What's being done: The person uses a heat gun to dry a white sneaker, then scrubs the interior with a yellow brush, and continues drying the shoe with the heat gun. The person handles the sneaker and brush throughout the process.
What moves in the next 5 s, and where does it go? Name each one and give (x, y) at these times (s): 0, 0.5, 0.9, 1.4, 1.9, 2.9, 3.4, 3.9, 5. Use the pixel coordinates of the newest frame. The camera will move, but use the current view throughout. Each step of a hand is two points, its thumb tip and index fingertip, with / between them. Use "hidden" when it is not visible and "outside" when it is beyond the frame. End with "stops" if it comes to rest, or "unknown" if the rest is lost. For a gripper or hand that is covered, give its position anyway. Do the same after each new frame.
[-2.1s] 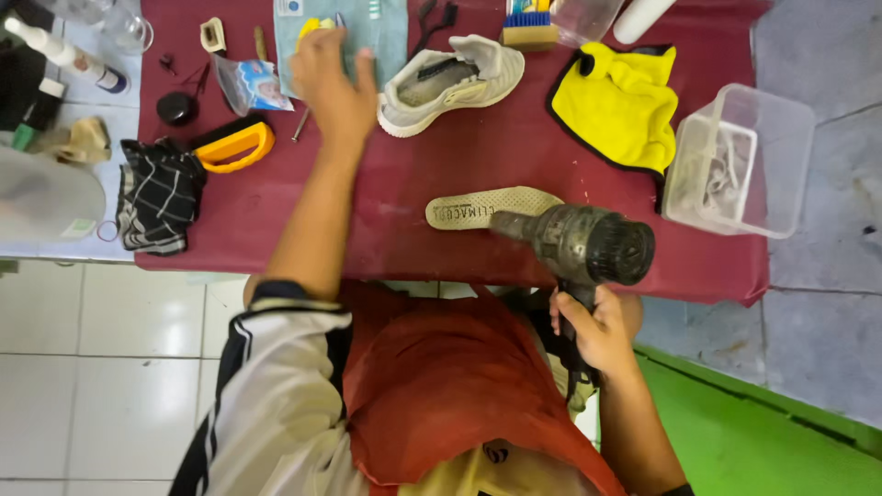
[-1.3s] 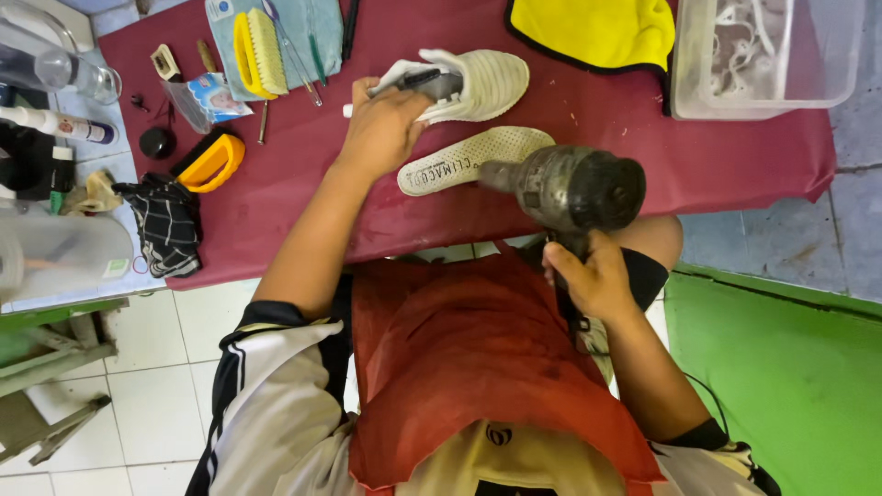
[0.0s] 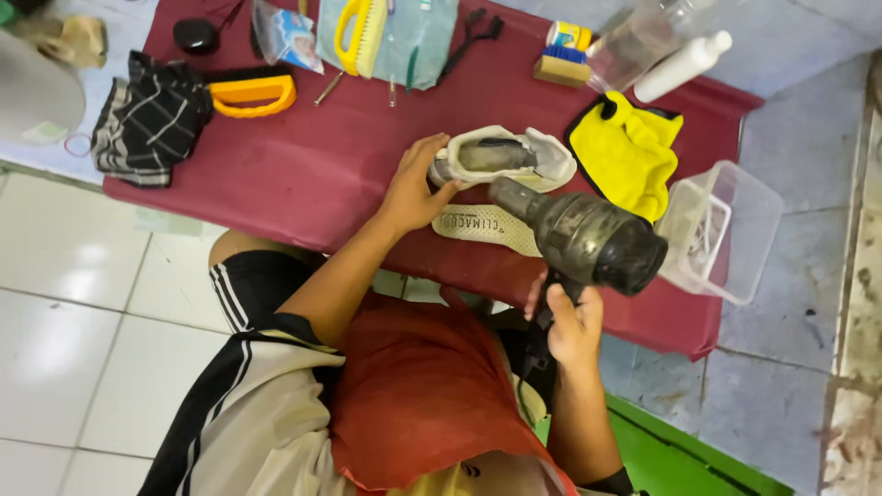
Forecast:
white sneaker: (502, 158) (469, 157) (474, 158) (474, 159) (482, 160) (505, 144) (496, 149) (494, 159) (491, 148)
worn metal heat gun: (586, 240) (540, 193) (543, 171) (539, 169) (560, 221) (541, 236) (564, 234) (595, 252) (651, 244)
left hand: (458, 192)/(451, 145) (439, 167)/(440, 148) (453, 198)/(456, 140) (463, 198)/(459, 138) (446, 208)/(448, 139) (457, 188)/(441, 140) (446, 181)/(436, 141) (442, 189)/(432, 146) (430, 172)/(422, 132)
right hand: (554, 292)/(540, 293) (512, 254)/(509, 260) (524, 234)/(524, 246) (518, 229)/(518, 246) (527, 274)/(517, 283) (503, 277)/(490, 284) (521, 272)/(511, 279) (545, 288)/(527, 289) (621, 284)/(602, 280)

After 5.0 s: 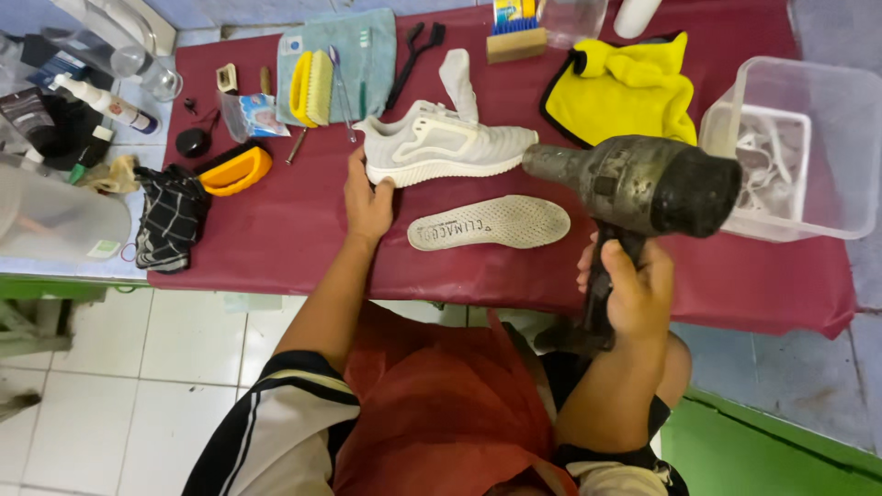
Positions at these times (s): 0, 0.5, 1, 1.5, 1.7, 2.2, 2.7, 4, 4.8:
white sneaker: (445, 145) (443, 153) (441, 165) (441, 162) (441, 162) (439, 160) (440, 160) (411, 168) (440, 204)
worn metal heat gun: (637, 186) (635, 199) (657, 198) (639, 197) (637, 195) (625, 187) (605, 189) (500, 241) (640, 317)
left hand: (389, 188)/(371, 152) (385, 188)/(372, 146) (383, 185)/(369, 138) (384, 182)/(370, 136) (385, 181)/(370, 134) (385, 179)/(370, 130) (387, 177)/(374, 130) (392, 211)/(349, 186) (440, 242)/(377, 175)
right hand: (611, 245)/(595, 248) (608, 258)/(590, 257) (626, 256)/(608, 258) (610, 251)/(596, 252) (605, 250)/(593, 252) (607, 241)/(584, 248) (582, 242)/(565, 249) (485, 312)/(478, 302) (588, 414)/(576, 362)

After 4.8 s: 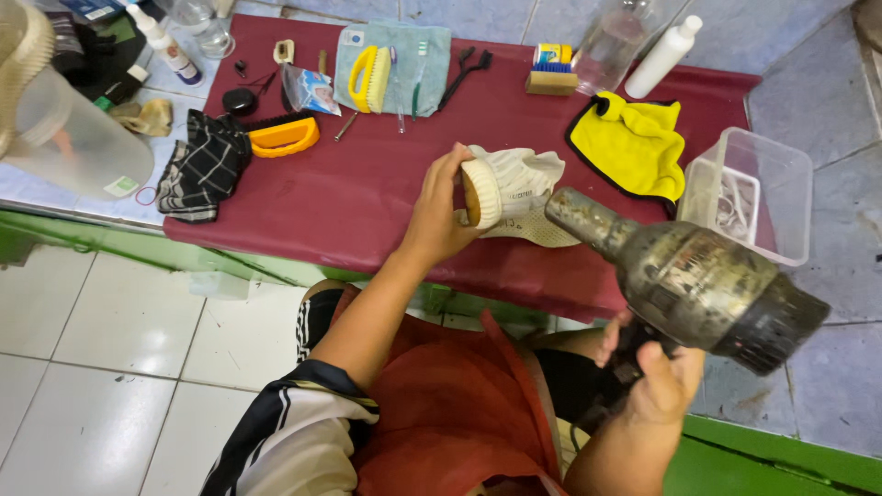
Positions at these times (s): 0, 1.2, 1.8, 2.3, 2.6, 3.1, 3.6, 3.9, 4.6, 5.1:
white sneaker: (510, 190) (407, 226) (425, 257) (429, 255) (436, 261) stops
worn metal heat gun: (692, 285) (656, 287) (657, 318) (622, 341) (610, 333) (619, 330) (603, 328) (617, 323) (638, 323) (606, 331)
left hand: (497, 225)/(463, 155) (395, 268)/(392, 176) (384, 269)/(418, 182) (399, 183)/(453, 182) (407, 191)/(460, 188) (406, 202)/(463, 203) (407, 207)/(463, 208) (409, 208)/(466, 211) (419, 213)/(456, 215) (411, 214)/(446, 212)
right hand: (649, 358)/(624, 327) (629, 365)/(590, 329) (623, 387)/(584, 356) (594, 340)/(558, 375) (571, 373)/(607, 350) (587, 387)/(567, 378) (583, 389)/(564, 382) (592, 386)/(606, 335) (610, 390)/(641, 328) (598, 397)/(589, 364)

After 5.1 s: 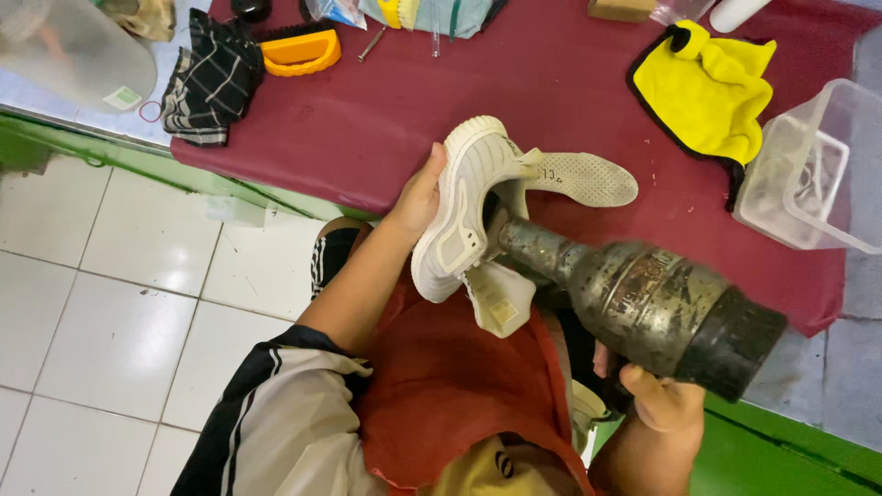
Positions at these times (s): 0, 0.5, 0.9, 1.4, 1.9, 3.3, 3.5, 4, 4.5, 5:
white sneaker: (466, 211) (458, 194) (447, 182) (444, 185) (441, 194) (501, 108) (501, 110) (507, 116) stops
worn metal heat gun: (650, 307) (648, 328) (636, 339) (652, 332) (656, 326) (746, 264) (722, 249) (719, 233) (735, 209) (790, 205)
Climacool insole: (568, 175) (568, 175) (568, 175) (568, 175) (568, 175) (568, 175) (568, 175) (572, 173) (525, 158) (471, 50)
left hand: (438, 151)/(477, 150) (411, 159)/(455, 120) (389, 170)/(431, 106) (383, 186)/(419, 125) (375, 217)/(404, 134) (478, 126)/(441, 74) (469, 149)/(430, 92) (557, 217)/(567, 185) (502, 203)/(516, 148) (449, 84)/(461, 49)
right hand: (630, 378)/(623, 339) (634, 398)/(632, 345) (615, 416)/(659, 341) (606, 395)/(592, 373) (609, 391)/(586, 361) (694, 326)/(668, 314) (673, 317)/(652, 309) (663, 297)/(644, 306) (678, 294)/(652, 276) (707, 287)/(672, 284)

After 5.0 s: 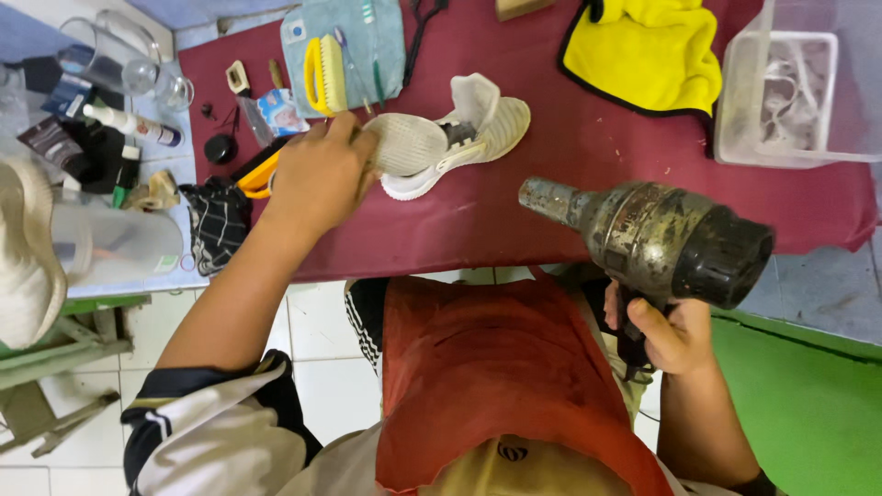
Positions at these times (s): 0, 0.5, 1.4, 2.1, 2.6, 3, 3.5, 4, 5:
white sneaker: (460, 142) (460, 142) (460, 142) (465, 139) (477, 127) (475, 136) (475, 134) (478, 139) (487, 160)
worn metal heat gun: (655, 241) (611, 220) (578, 203) (555, 186) (555, 186) (555, 186) (555, 186) (555, 186) (573, 207)
Climacool insole: (383, 145) (412, 155) hidden (434, 148) (429, 161) (431, 158) (424, 159) (440, 145) (486, 171)
left hand: (375, 183)/(374, 149) (398, 185)/(404, 149) (477, 153)/(479, 151) (415, 206)/(405, 176) (408, 183)/(403, 177) (394, 182)/(380, 170) (400, 182)/(386, 172) (406, 181)/(393, 172) (458, 188)/(449, 185)
right hand: (633, 308)/(610, 305) (615, 267)/(638, 243) (598, 253)/(616, 229) (588, 255)/(619, 211) (417, 177)/(416, 174) (419, 179)/(426, 171) (426, 182)/(432, 165) (433, 188)/(436, 191) (582, 261)/(623, 224)

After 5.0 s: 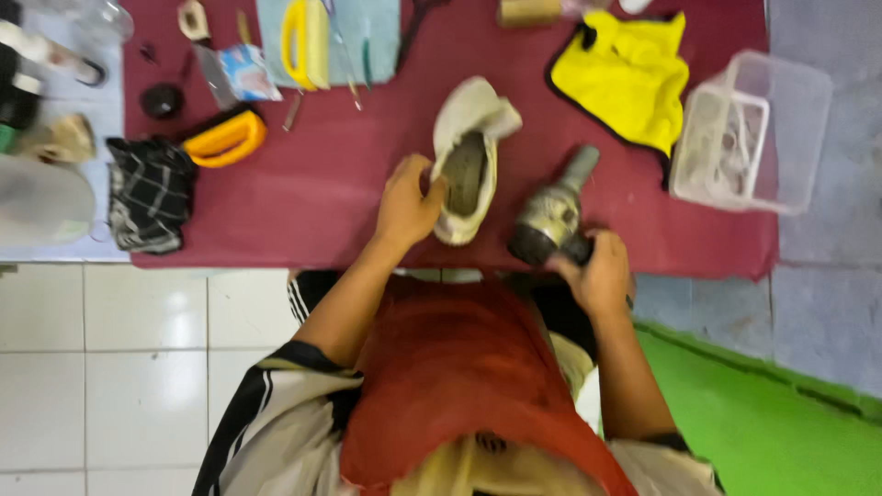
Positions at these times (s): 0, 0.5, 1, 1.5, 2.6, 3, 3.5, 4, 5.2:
worn metal heat gun: (551, 218) (651, 259) (589, 214) (610, 221) (615, 235) (580, 171) (589, 178) (579, 167) (554, 201)
left hand: (446, 184)/(436, 179) (458, 186)/(447, 181) (454, 178)/(445, 161) (482, 200)/(490, 197) (482, 136)/(461, 97) (471, 67)/(480, 68) (463, 51)/(486, 72) (413, 47)/(494, 72) (412, 111)/(475, 106)
right hand: (551, 270)/(594, 239) (601, 309)/(589, 316) (563, 285)/(548, 295) (579, 284)/(562, 291) (578, 298)/(564, 304) (552, 231)/(542, 234) (556, 234)/(541, 236) (546, 226)/(536, 224) (544, 263)/(536, 277)

